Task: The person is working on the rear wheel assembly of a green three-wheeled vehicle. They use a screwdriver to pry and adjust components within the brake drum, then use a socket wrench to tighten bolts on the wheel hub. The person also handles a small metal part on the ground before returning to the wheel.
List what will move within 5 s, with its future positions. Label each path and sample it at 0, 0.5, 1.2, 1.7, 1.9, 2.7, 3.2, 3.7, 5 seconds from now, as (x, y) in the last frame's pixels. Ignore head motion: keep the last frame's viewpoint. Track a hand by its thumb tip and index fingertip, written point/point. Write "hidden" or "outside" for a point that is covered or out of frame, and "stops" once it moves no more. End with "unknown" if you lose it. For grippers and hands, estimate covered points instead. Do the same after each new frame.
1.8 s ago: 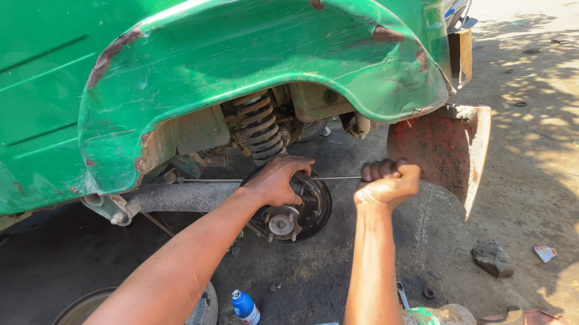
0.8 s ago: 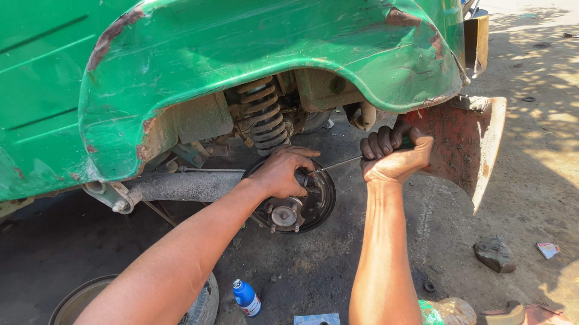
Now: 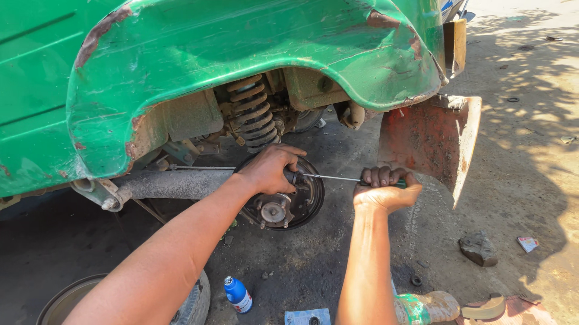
green-handled screwdriver: (356, 180) (351, 179) (220, 170) (209, 168) (208, 168) (213, 167) (213, 164) (222, 166) (328, 214)
left hand: (292, 191)/(288, 174) (294, 191)/(290, 174) (190, 170)/(197, 168) (170, 165)/(172, 168) (171, 167)/(169, 166) (169, 161)/(169, 162) (177, 169)/(175, 171) (172, 169)/(170, 169) (276, 179)/(269, 170)
right hand: (414, 176)/(400, 184) (406, 171)/(391, 181) (162, 170)/(180, 158) (164, 167)/(193, 164) (161, 162)/(181, 152) (169, 170)/(194, 169) (161, 160)/(186, 158) (175, 164)/(201, 165) (303, 178)/(303, 174)

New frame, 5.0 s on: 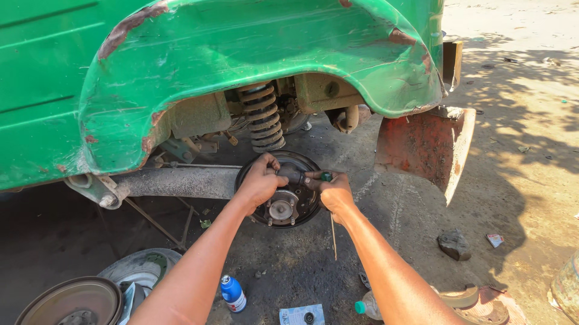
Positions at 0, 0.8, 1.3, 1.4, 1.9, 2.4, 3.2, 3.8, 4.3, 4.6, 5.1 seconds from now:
green-handled screwdriver: (331, 215) (320, 184) (368, 184) (362, 183) (355, 184) (355, 185) (350, 192) (354, 192) (353, 191) (357, 192) (356, 187)
left hand: (285, 181)/(277, 172) (294, 175)/(283, 192) (294, 169)/(286, 161) (299, 184)/(297, 162) (310, 197)/(312, 176) (311, 194)/(313, 183) (307, 192)/(310, 188) (308, 196)/(311, 176) stops
right hand: (307, 180)/(307, 176) (306, 179)/(302, 173) (410, 161)/(408, 165) (404, 167)/(401, 168) (393, 175)/(390, 177) (395, 175)/(388, 177) (352, 194)/(357, 195) (352, 186)/(374, 207) (353, 186)/(360, 191) (357, 204)/(366, 196) (374, 198)/(372, 199)

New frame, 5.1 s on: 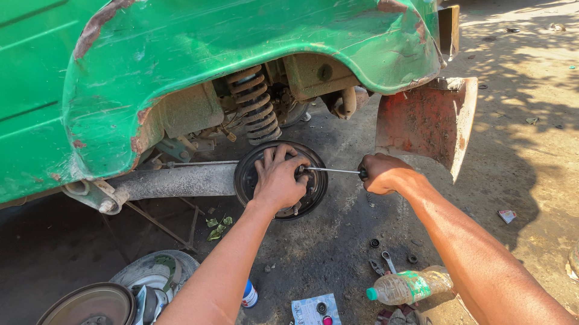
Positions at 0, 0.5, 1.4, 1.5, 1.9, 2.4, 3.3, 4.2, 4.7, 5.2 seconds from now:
green-handled screwdriver: (356, 172) (356, 172) (357, 170) (356, 169) (353, 172) (379, 173) (328, 298) (307, 275) (322, 287) (313, 298)
small metal piston with black rubber seal: (321, 308) (321, 308) (321, 308) (321, 308) (321, 308) (321, 308) (321, 308) (321, 308) (310, 292) (299, 277)
left hand: (305, 182)/(307, 167) (303, 179)/(308, 168) (304, 177)/(308, 168) (302, 179)/(307, 169) (302, 180)/(307, 169) (306, 183)/(307, 169) (286, 293)/(299, 282) (305, 290)/(300, 287) (319, 304)/(320, 306) (301, 277)/(297, 278)
right hand: (376, 182)/(374, 183) (372, 182)/(368, 177) (367, 179)/(367, 175) (362, 181)/(366, 174) (351, 174)/(356, 172) (376, 177)/(377, 173) (329, 297)/(346, 295) (310, 277)/(318, 276) (330, 291)/(337, 291) (324, 306)/(329, 306)

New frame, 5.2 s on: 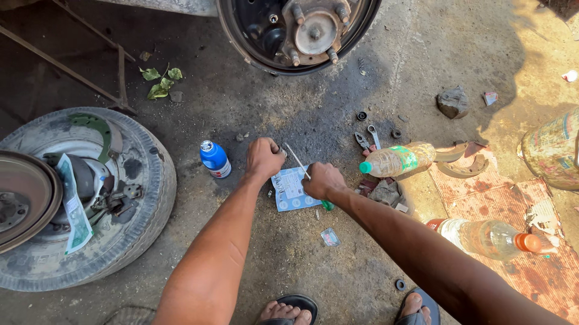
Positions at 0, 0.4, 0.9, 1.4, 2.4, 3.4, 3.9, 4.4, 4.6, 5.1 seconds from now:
green-handled screwdriver: (307, 174) (287, 206) stops
small metal piston with black rubber seal: (281, 153) (260, 160) (274, 165) (275, 167) (289, 159) (288, 152) (282, 154) (280, 164) stops
left hand: (282, 154)/(276, 155) (259, 155)/(252, 164) (273, 164)/(264, 167) (271, 167)/(267, 168) (288, 159)/(285, 160) (284, 149)/(277, 152) (276, 151)/(274, 157) (274, 158)/(264, 161) (274, 164)/(271, 168) (274, 159)/(274, 164)
right hand: (306, 183)/(309, 183) (290, 194)/(295, 196) (321, 197)/(316, 193) (322, 188)/(307, 186) (318, 181)/(295, 155) (309, 172)/(292, 144) (327, 192)/(302, 181) (328, 200)/(304, 190) (327, 195)/(302, 187) (307, 188)/(285, 162)

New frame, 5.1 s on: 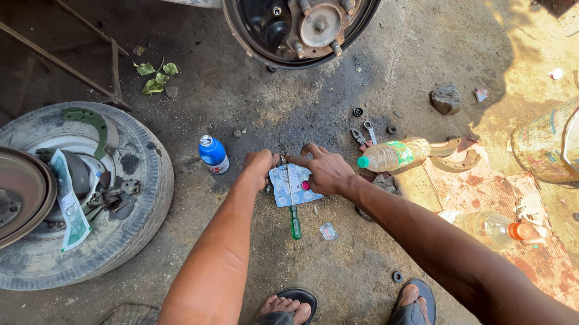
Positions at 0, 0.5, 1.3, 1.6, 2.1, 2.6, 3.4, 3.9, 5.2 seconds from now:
small metal piston with black rubber seal: (281, 160) (281, 156) (296, 160) (284, 154) (297, 152) (285, 149) (284, 162) (286, 161) (287, 155)
left hand: (275, 156)/(276, 161) (276, 152)/(277, 156) (291, 157)/(287, 155) (281, 149)/(281, 153) (291, 148)/(289, 151) (280, 145)/(280, 153) (279, 159)/(278, 167) (281, 158)/(280, 164) (281, 155)/(281, 160)
right hand: (309, 184)/(287, 159) (314, 181)/(288, 154) (319, 174)/(303, 157) (312, 177)/(290, 146) (314, 179)/(301, 165) (315, 182)/(295, 148) (328, 200)/(306, 186) (308, 184)/(293, 160) (314, 170)/(290, 143)

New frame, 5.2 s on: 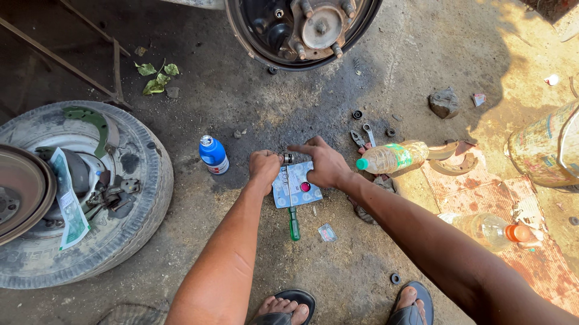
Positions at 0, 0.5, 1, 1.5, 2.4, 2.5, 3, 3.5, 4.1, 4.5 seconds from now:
small metal piston with black rubber seal: (287, 158) (271, 160) (270, 167) (271, 153) outside outside outside outside outside outside
left hand: (281, 158)/(281, 163) (265, 160)/(266, 166) (263, 166)/(262, 171) (264, 152)/(266, 156) outside outside outside outside outside outside
right hand: (314, 173)/(291, 147) (312, 189)/(301, 166) (289, 192)/(282, 159) (301, 166)/(298, 132) outside outside outside (359, 9)/outside outside outside

